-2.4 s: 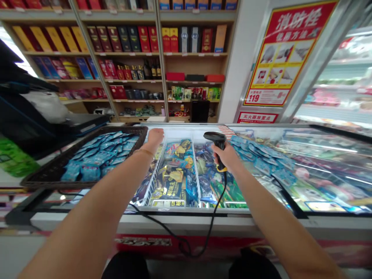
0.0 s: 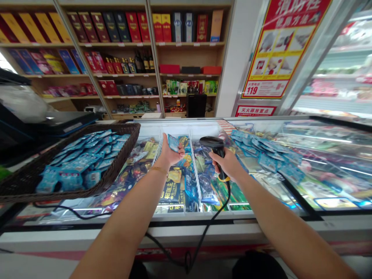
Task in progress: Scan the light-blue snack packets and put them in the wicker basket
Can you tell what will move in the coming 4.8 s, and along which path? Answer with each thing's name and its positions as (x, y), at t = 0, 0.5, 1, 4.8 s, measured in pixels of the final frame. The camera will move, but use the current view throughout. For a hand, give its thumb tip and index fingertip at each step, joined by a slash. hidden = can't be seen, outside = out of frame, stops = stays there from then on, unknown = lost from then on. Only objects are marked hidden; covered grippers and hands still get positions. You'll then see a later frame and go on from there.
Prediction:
black corded barcode scanner: (217, 150) (214, 151) (212, 152) (209, 149)
left hand: (171, 135)/(178, 141) (184, 143)/(179, 140) (182, 143)/(180, 140) unknown
right hand: (208, 153)/(215, 154) (205, 156)/(213, 156) (204, 158)/(210, 160) (202, 156)/(206, 155)

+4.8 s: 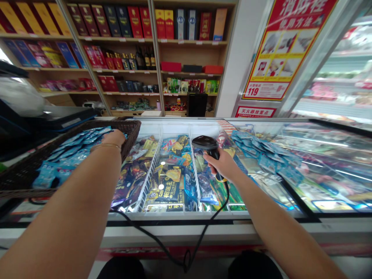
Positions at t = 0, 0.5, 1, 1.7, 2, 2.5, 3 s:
light-blue snack packet: hidden hidden (142, 113) (175, 141) (178, 140) (181, 137) (181, 137)

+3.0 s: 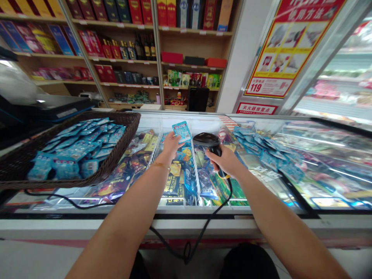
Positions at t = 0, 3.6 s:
black corded barcode scanner: (212, 145) (221, 142)
left hand: (183, 137)/(181, 133) (107, 125)/(84, 115)
right hand: (205, 153)/(211, 154) (213, 147)/(217, 149)

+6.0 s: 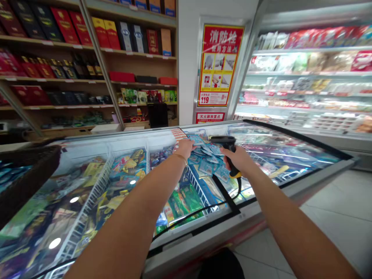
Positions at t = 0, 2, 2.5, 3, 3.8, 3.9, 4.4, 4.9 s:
black corded barcode scanner: (228, 146) (150, 167) (150, 165) (152, 164) (149, 166) (149, 165) (146, 168) (146, 168)
light-blue snack packet: hidden hidden outside (102, 150) (119, 160) (122, 159) (125, 157) (125, 157)
left hand: (197, 140)/(191, 139) outside outside (105, 155)/(99, 152) (125, 158)/(120, 158) (127, 158)/(122, 159) (124, 158)/(123, 156) (123, 159)/(123, 155)
right hand: (218, 148)/(225, 151) (137, 172)/(148, 171) (139, 170)/(150, 170) (141, 168)/(150, 169) (138, 171)/(148, 170) (138, 172)/(147, 171) (136, 176)/(146, 175) (139, 177)/(146, 177)

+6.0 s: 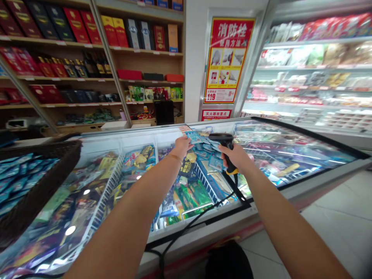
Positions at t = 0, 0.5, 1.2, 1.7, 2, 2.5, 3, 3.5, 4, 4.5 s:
black corded barcode scanner: (226, 145) (225, 146) (161, 159) (163, 162) (164, 162) (164, 161) (166, 160) (166, 160) (165, 160) (162, 161)
light-blue snack packet: hidden hidden hidden hidden hidden (48, 164) (81, 146) (138, 159) (138, 150) (137, 148)
left hand: (193, 139)/(190, 137) (196, 138)/(193, 137) (69, 154)/(76, 148) (34, 178)/(28, 179) (27, 176)/(26, 176) (44, 165)/(44, 163) (63, 142)/(65, 142) (132, 155)/(138, 152) (141, 156)/(137, 154) (138, 154)/(133, 155)
right hand: (217, 147)/(223, 150) (216, 149)/(223, 152) (151, 163)/(160, 163) (155, 169)/(162, 168) (157, 169)/(162, 168) (157, 168)/(162, 168) (158, 167)/(164, 167) (158, 166)/(164, 165) (157, 168)/(163, 166) (155, 170)/(161, 168)

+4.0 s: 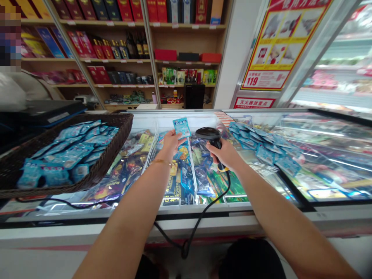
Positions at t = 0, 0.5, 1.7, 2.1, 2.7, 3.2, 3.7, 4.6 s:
black corded barcode scanner: (213, 139) (211, 139) (262, 128) (313, 137) (249, 132) (208, 139) (209, 140) (210, 140)
light-blue snack packet: (182, 127) (180, 125) (219, 121) (253, 126) hidden hidden hidden hidden
left hand: (184, 134)/(180, 131) (181, 130)/(176, 131) (216, 126)/(213, 123) (255, 125)/(250, 123) (206, 127)/(204, 124) (123, 122)/(124, 119) (122, 129)/(101, 130) (173, 130)/(170, 129)
right hand: (205, 146)/(209, 146) (203, 147)/(207, 147) (249, 130)/(256, 134) (297, 140)/(306, 144) (238, 135)/(246, 138) (197, 141)/(205, 142) (200, 144)/(206, 146) (201, 144)/(207, 146)

